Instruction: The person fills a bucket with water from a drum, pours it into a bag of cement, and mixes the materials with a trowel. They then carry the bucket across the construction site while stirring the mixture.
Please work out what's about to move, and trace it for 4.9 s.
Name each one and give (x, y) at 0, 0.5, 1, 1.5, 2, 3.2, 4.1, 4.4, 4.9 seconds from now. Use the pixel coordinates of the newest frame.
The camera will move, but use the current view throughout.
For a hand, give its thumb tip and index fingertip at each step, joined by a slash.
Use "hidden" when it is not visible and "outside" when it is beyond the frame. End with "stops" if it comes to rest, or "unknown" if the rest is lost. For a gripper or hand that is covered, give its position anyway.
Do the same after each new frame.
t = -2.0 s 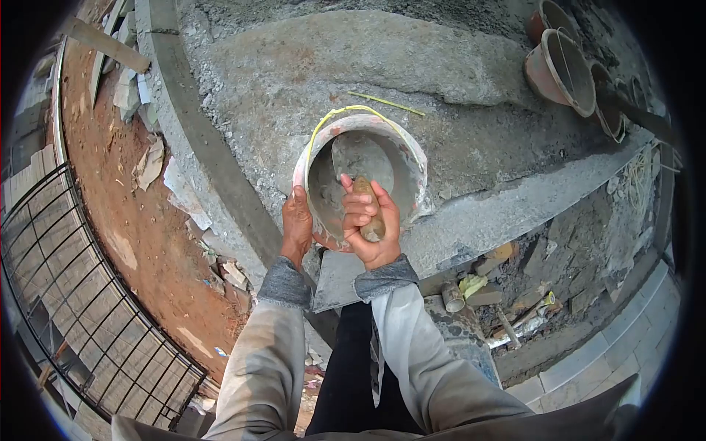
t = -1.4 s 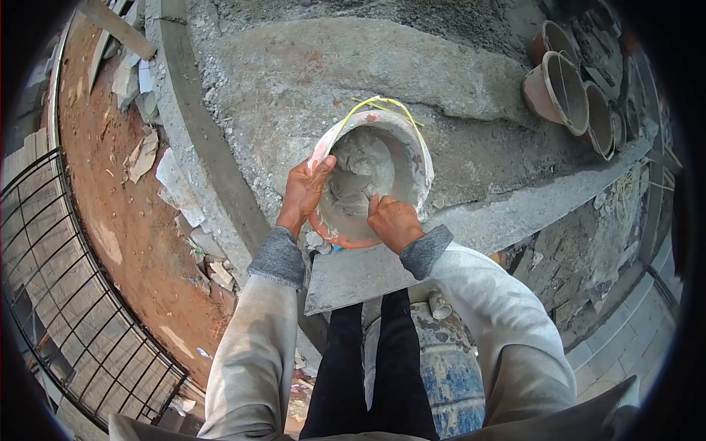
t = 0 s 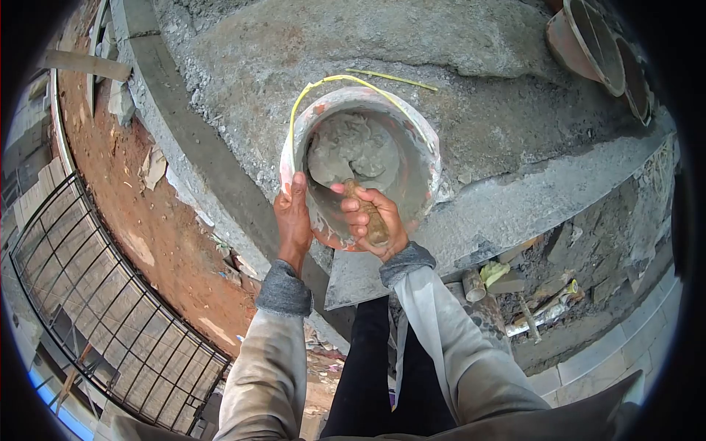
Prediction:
orange cement-stained bucket with yellow handle: (362, 169) (362, 165) (359, 167) (359, 167) (362, 166) (360, 173) (375, 432) outside outside
metal trowel with wooden handle: (349, 184) (369, 177) (362, 170) (373, 191) (373, 164) (389, 173) outside outside outside
left hand: (296, 173)/(306, 172) (310, 159)/(317, 156) (311, 156)/(313, 145) (315, 153)/(312, 143) (319, 158)/(314, 147) (321, 203)/(318, 184) outside/(315, 416) outside outside
right hand: (362, 192)/(341, 190) (403, 209)/(398, 186) (389, 216)/(388, 200) (393, 230)/(396, 220) (411, 206)/(412, 196) (412, 227)/(414, 213) outside outside outside

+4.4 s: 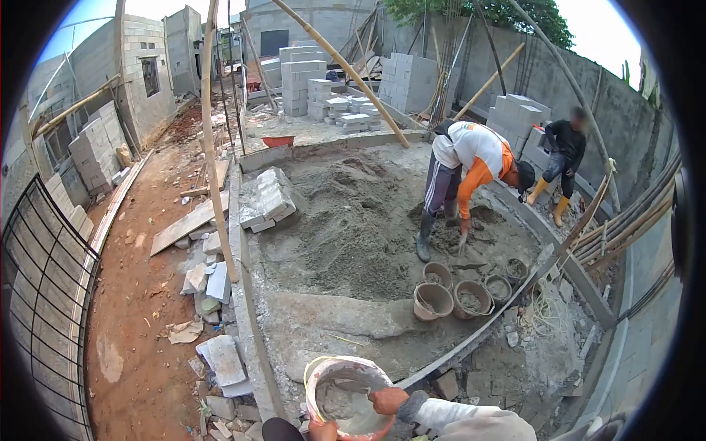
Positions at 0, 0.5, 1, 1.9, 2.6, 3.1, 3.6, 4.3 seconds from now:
orange cement-stained bucket with yellow handle: (350, 399) (339, 398) (298, 419) (166, 430) hidden hidden hidden hidden
metal trowel with wooden handle: (362, 389) (354, 411) (328, 402) (172, 421) hidden hidden hidden hidden
left hand: (333, 418)/(324, 407) (329, 425)/(314, 414) (297, 437)/(276, 425) outside unknown
right hand: (377, 406)/(377, 405) (364, 417)/(365, 415) (362, 416)/(352, 407) (181, 433)/(183, 431) unknown

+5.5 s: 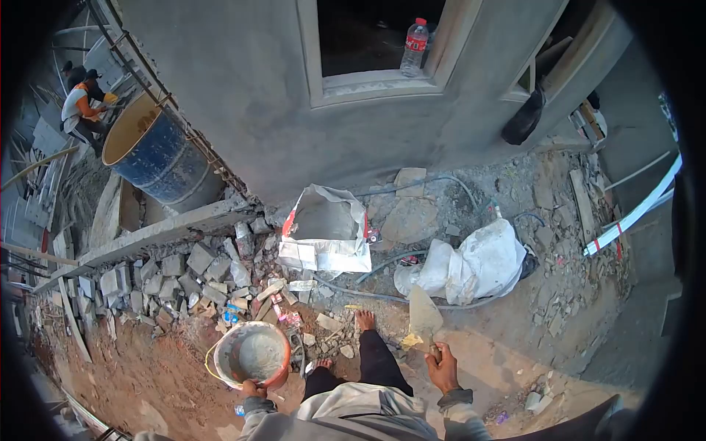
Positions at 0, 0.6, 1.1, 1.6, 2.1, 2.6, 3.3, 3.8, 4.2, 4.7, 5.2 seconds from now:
orange cement-stained bucket with yellow handle: (253, 356) (292, 354) (304, 353) (295, 337) (291, 314) (278, 290) (288, 305) (302, 340) (301, 338) (294, 313) (283, 323)
metal trowel with wooden handle: (427, 326) (320, 207) (314, 212) (310, 229) (310, 225) (295, 244) (317, 210) (313, 225) (310, 234) (319, 220) (277, 298)
left hand: (261, 386)/(253, 382) (298, 382)/(293, 380) (313, 381)/(305, 379) (305, 366)/(295, 365) (298, 348)/(290, 345) (287, 325)/(282, 326) (298, 339)/(290, 336) (314, 369)/(304, 370) (315, 369)/(304, 369) (305, 347)/(296, 345) (296, 352)/(291, 352)
right hand: (428, 355)/(434, 346) (327, 221)/(329, 220) (323, 225)/(324, 226) (316, 232)/(319, 231) (321, 229)/(324, 230) (325, 241)/(315, 234) (332, 215)/(331, 212) (321, 231)/(323, 230) (316, 235)/(318, 235) (341, 224)/(336, 220) (307, 295)/(300, 292)

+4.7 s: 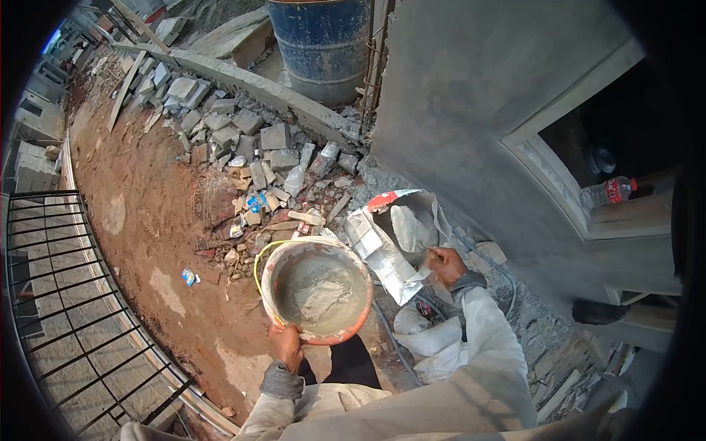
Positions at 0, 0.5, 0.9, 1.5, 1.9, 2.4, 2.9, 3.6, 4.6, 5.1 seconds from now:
orange cement-stained bucket with yellow handle: (317, 290) (300, 293) (243, 313) (181, 331) (157, 332) (128, 296) (108, 266) (86, 245) (86, 176) (89, 146)
metal trowel with wooden handle: (414, 237) (316, 268) (251, 317) (181, 346) (152, 333) (141, 293) (109, 269) (88, 249) (90, 180) (89, 141)
left hand: (297, 325)/(291, 315) (286, 324)/(282, 318) (241, 338)/(238, 335) (187, 353)/(183, 346) (163, 352)/(158, 345) (131, 316)/(128, 308) (110, 286)/(108, 280) (86, 261)/(85, 255) (81, 192)/(82, 188) (84, 159)/(85, 155)
right hand: (427, 263)/(426, 252) (344, 293)/(341, 284) (261, 323)/(263, 317) (187, 349)/(187, 343) (157, 333)/(157, 329) (143, 293)/(147, 292) (110, 264)/(111, 262) (89, 250)/(91, 249) (90, 183)/(92, 181) (89, 145)/(91, 142)

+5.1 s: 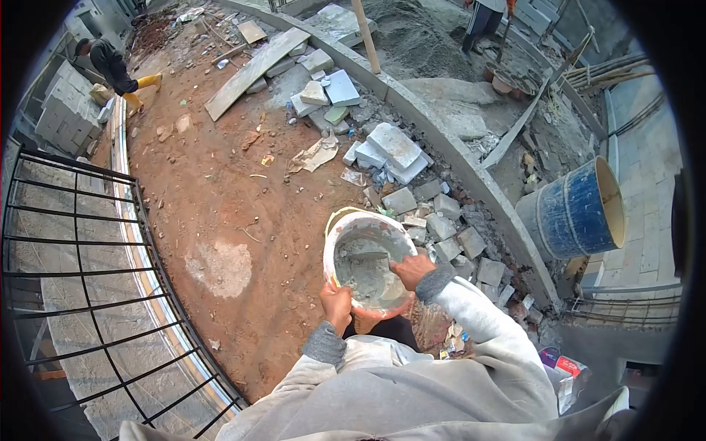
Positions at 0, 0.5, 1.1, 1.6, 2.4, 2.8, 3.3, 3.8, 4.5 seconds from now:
orange cement-stained bucket with yellow handle: (370, 266) (370, 187) (369, 108) (359, 71) (427, 30) (461, 8) (479, 13) (482, 1) outside
metal trowel with wooden handle: (379, 258) (375, 188) (388, 127) (377, 85) (431, 47) (461, 13) (483, 15) (491, 2) outside
left hand: (348, 290)/(345, 276) (344, 205)/(343, 197) (352, 122)/(348, 122) (344, 78)/(341, 78) (411, 25)/(411, 24) (444, 2)/(445, 1) (466, 7)/(467, 7) outside outside
right hand: (401, 281)/(400, 272) (389, 204)/(389, 199) (395, 132)/(396, 131) (384, 90)/(384, 89) (434, 47)/(430, 51) (470, 16)/(466, 17) (490, 17)/(488, 18) (501, 7)/(497, 6) outside

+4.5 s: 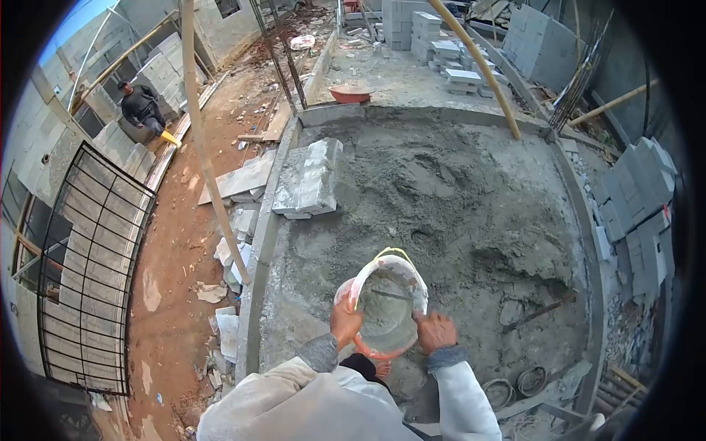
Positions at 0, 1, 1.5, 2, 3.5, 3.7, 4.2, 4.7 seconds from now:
orange cement-stained bucket with yellow handle: (382, 306) (442, 322) (424, 323) (452, 291) (570, 135) (576, 134) (585, 128) (584, 143)
metal trowel with wooden handle: (402, 300) (460, 318) (442, 314) (455, 299) (573, 144) (578, 136) (586, 140) (589, 148)
left hand: (356, 313)/(357, 302) (410, 328)/(416, 314) (392, 326)/(399, 314) (422, 290)/(429, 279) (561, 128)/(562, 127) (568, 127)/(568, 126) (582, 125)/(580, 125) (581, 140)/(580, 140)
right hand: (421, 326)/(420, 318) (458, 343)/(458, 331) (441, 341)/(443, 336) (455, 321)/(455, 316) (573, 148)/(572, 149) (581, 140)/(579, 140) (588, 142)/(587, 143) (591, 150)/(591, 150)

